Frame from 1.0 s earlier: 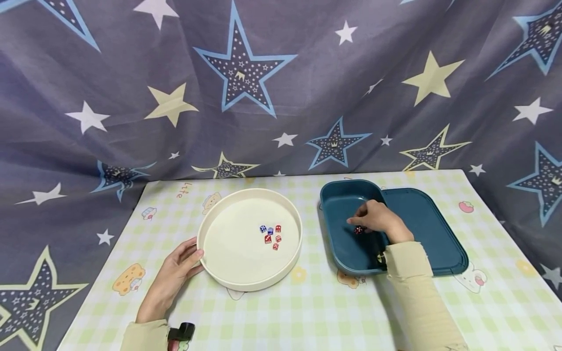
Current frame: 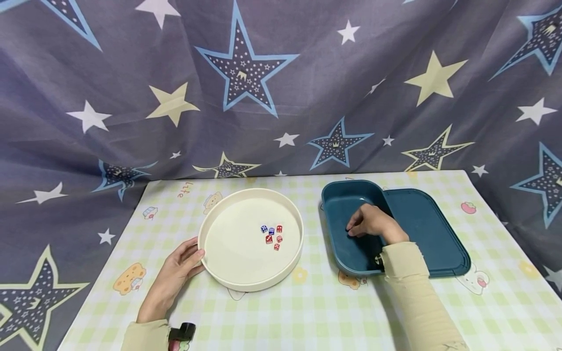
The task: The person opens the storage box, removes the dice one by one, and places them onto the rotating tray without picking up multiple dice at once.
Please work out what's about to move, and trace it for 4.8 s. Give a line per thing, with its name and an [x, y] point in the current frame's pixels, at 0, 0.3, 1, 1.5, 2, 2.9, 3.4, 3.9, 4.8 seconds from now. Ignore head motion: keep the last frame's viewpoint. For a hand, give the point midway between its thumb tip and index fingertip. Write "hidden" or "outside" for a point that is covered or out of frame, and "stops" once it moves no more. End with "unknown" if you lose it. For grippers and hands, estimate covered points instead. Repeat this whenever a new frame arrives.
right hand: [341, 230] [341, 227] [328, 211] [310, 208] [288, 214] [253, 241] unknown

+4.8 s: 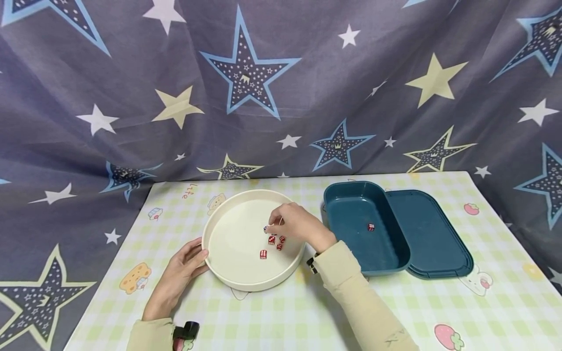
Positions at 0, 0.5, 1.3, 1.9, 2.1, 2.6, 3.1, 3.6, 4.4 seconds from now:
right hand: [261, 229] [277, 220] [307, 211] [327, 210] [334, 211] [345, 216] [349, 219] [350, 223] [349, 227]

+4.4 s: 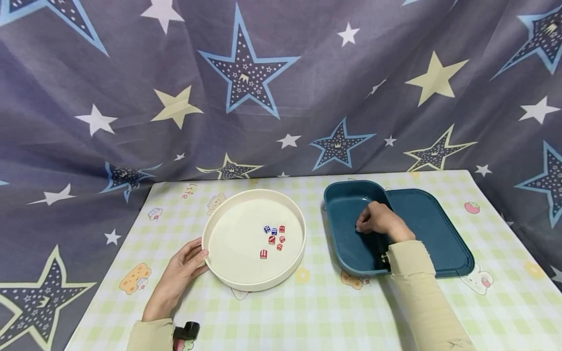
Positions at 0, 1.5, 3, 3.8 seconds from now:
right hand: [350, 227] [314, 208] [258, 232] [249, 239]

